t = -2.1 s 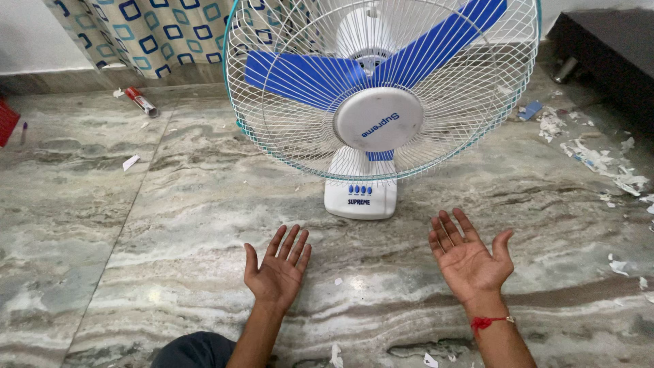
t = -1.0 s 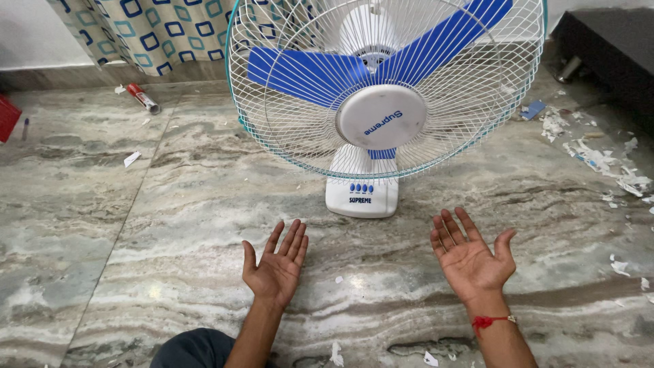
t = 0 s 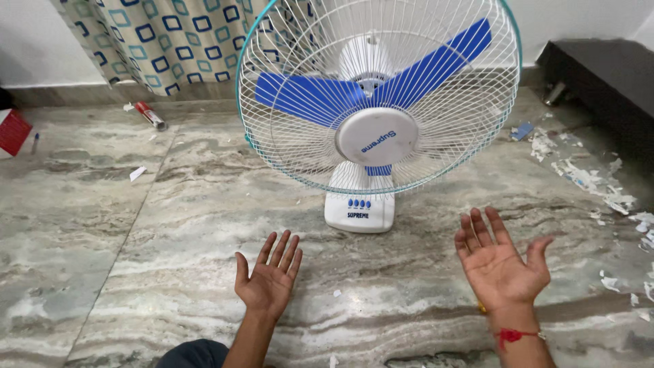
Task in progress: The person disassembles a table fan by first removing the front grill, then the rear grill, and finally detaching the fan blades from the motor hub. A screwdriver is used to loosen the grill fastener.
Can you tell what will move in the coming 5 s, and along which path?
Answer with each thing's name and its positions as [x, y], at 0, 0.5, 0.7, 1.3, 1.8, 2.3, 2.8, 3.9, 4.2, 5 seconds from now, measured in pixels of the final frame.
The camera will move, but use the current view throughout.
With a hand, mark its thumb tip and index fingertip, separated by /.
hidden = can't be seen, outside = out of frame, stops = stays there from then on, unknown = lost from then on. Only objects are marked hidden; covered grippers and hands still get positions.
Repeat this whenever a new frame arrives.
white table fan with blue blades: [375, 137] [375, 137] [375, 137] [375, 137] [375, 137] [366, 124] stops
left hand: [234, 250]/[275, 233] [250, 239]/[282, 229] [283, 210]/[309, 205] [342, 130]/[343, 110] [310, 80]/[251, 24] [272, 94]/[249, 68] [266, 107]/[256, 98] [263, 106]/[255, 98] [261, 111]/[256, 102] [256, 111]/[256, 101]
right hand: [553, 232]/[488, 211] [552, 225]/[501, 212] [521, 217]/[481, 210] [534, 187]/[494, 183] [498, 126]/[540, 102] [461, 119]/[487, 67] [462, 124]/[473, 87] [456, 122]/[476, 99] [465, 128]/[470, 101] [475, 122]/[473, 102]

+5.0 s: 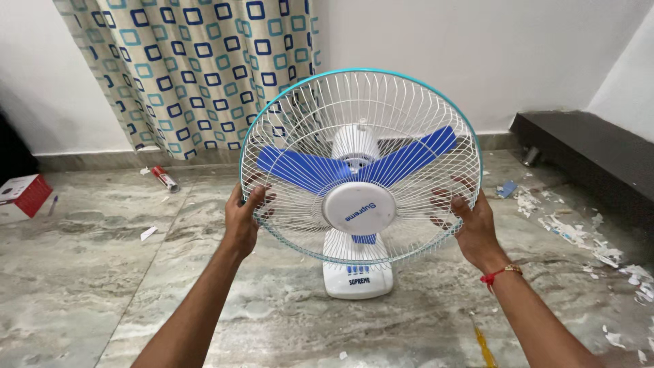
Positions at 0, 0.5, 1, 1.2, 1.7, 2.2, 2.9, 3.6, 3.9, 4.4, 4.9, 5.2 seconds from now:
white table fan with blue blades: [359, 203] [360, 202] [365, 198] [365, 198] [365, 199] [365, 201] [367, 203] [373, 190] [393, 183] [396, 196] [390, 212] [389, 222]
left hand: [259, 189]/[259, 179] [257, 179]/[259, 174] [256, 165]/[258, 167] [256, 158]/[257, 164] [256, 163]/[257, 166] [240, 179]/[240, 173] [290, 282]/[272, 283] [307, 288]/[303, 285] [299, 273]/[292, 268] [275, 263]/[272, 262] [262, 250]/[255, 252] [263, 243]/[255, 244]
right hand: [456, 199]/[454, 178] [463, 197]/[459, 185] [477, 190]/[463, 187] [478, 190]/[460, 189] [475, 198]/[461, 188] [468, 206]/[460, 184] [469, 208]/[464, 183] [479, 220]/[485, 187] [492, 225]/[488, 201] [485, 254]/[481, 229] [465, 268]/[451, 258] [461, 274]/[444, 263]

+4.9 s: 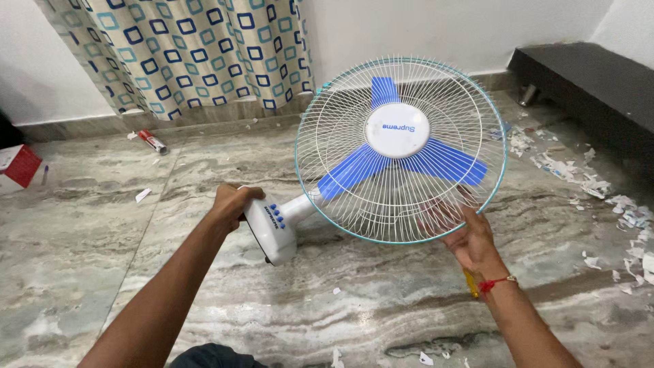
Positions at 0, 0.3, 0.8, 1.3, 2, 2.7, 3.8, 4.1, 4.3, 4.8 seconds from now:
white table fan with blue blades: [387, 152] [387, 162] [382, 169] [382, 169] [379, 165] [379, 166] [379, 168] stops
left hand: [263, 196]/[256, 199] [262, 189]/[254, 191] [262, 182]/[255, 188] [268, 167]/[250, 184] [276, 183]/[259, 179] [276, 179]/[258, 180] [276, 180]/[248, 182] [279, 192]/[248, 175] [281, 195]/[251, 179] [296, 205]/[273, 215]
right hand: [461, 202]/[449, 195] [457, 208]/[441, 200] [450, 211]/[428, 206] [444, 213]/[423, 201] [442, 217]/[436, 213] [442, 217]/[432, 219] [489, 235]/[478, 230] [435, 223]/[457, 213] [431, 225]/[460, 212] [449, 223]/[468, 227]

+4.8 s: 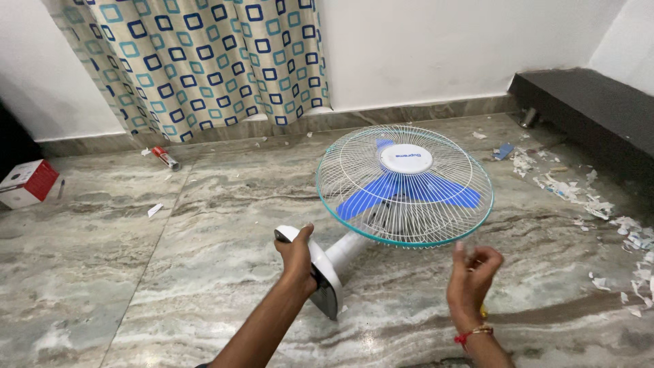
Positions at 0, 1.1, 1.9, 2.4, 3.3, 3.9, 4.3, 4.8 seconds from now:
white table fan with blue blades: [393, 192] [403, 204] [415, 195] [414, 194] [414, 193] [416, 191] [414, 194] [411, 186]
yellow-handled screwdriver: [484, 312] hidden hidden hidden [547, 277] [571, 242] [588, 230] [554, 238]
left hand: [311, 226]/[287, 235] [318, 209]/[310, 216] [346, 189]/[345, 195] [343, 190]/[341, 197] [340, 175]/[332, 185] [355, 192]/[340, 194] [377, 220]/[346, 223] [316, 177]/[312, 196]
right hand: [459, 242]/[477, 246] [442, 319]/[420, 273] [514, 295]/[507, 282] [495, 297]/[497, 293] [525, 259]/[535, 276] [550, 238]/[549, 261] [557, 222]/[556, 229] [514, 242]/[549, 226]

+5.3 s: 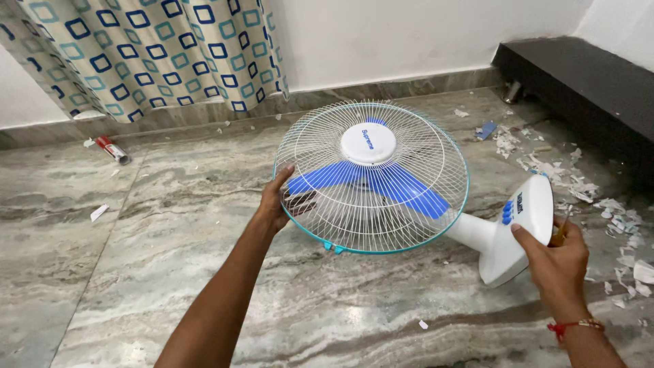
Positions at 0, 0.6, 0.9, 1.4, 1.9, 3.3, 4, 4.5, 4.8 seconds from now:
white table fan with blue blades: [383, 181] [346, 198] [340, 199] [339, 202] [336, 204] [338, 202] [336, 201] [337, 198] [337, 192]
yellow-handled screwdriver: [560, 231] [536, 204] [520, 185] [512, 193] [519, 218] [422, 264] [382, 300] [382, 284] [383, 288]
left hand: [290, 169]/[298, 179] [252, 222]/[257, 220] [254, 242]/[248, 238] [253, 247]/[249, 244] [238, 234]/[246, 229] [275, 257]/[246, 247] [312, 288]/[322, 295] [318, 288]/[326, 292] [322, 284]/[327, 290]
right hand: [517, 227]/[545, 220] [492, 206]/[506, 194] [481, 191]/[491, 177] [475, 202]/[488, 186] [482, 228]/[504, 216] [416, 271]/[418, 253] [391, 311]/[382, 293] [385, 291]/[380, 280] [386, 296]/[383, 282]

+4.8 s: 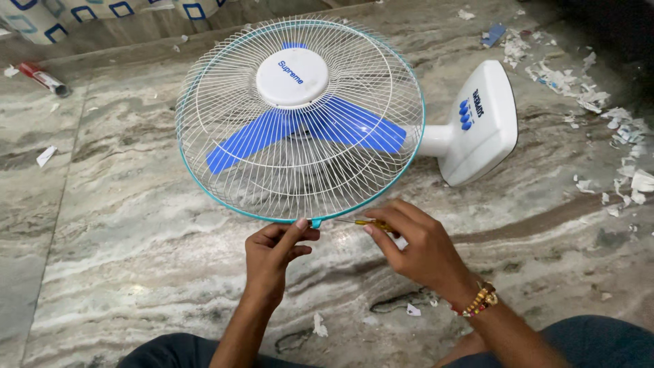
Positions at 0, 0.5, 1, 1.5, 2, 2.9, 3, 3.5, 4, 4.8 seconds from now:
white table fan with blue blades: [312, 118] [315, 121] [305, 118] [312, 121] [308, 123] [313, 116] [312, 117] [315, 114] [324, 102] [326, 101]
yellow-handled screwdriver: [367, 223] [373, 233] [420, 197] [392, 204] [394, 204] [376, 202] [375, 203] [381, 228] [369, 210] [364, 204]
left hand: [301, 223]/[308, 228] [305, 223]/[312, 228] [301, 221]/[307, 224] [307, 224]/[314, 230] [310, 226]/[316, 233] [307, 222]/[233, 188] [308, 219]/[234, 187] [304, 217]/[233, 186] [306, 200]/[241, 165] [304, 200]/[253, 175]
right hand: [370, 231]/[366, 217] [376, 239]/[373, 229] [421, 208]/[427, 196] [396, 208]/[393, 201] [400, 211]/[400, 202] [382, 212]/[380, 201] [381, 212]/[379, 201] [379, 230]/[382, 222] [366, 212]/[368, 205] [367, 213]/[363, 202]

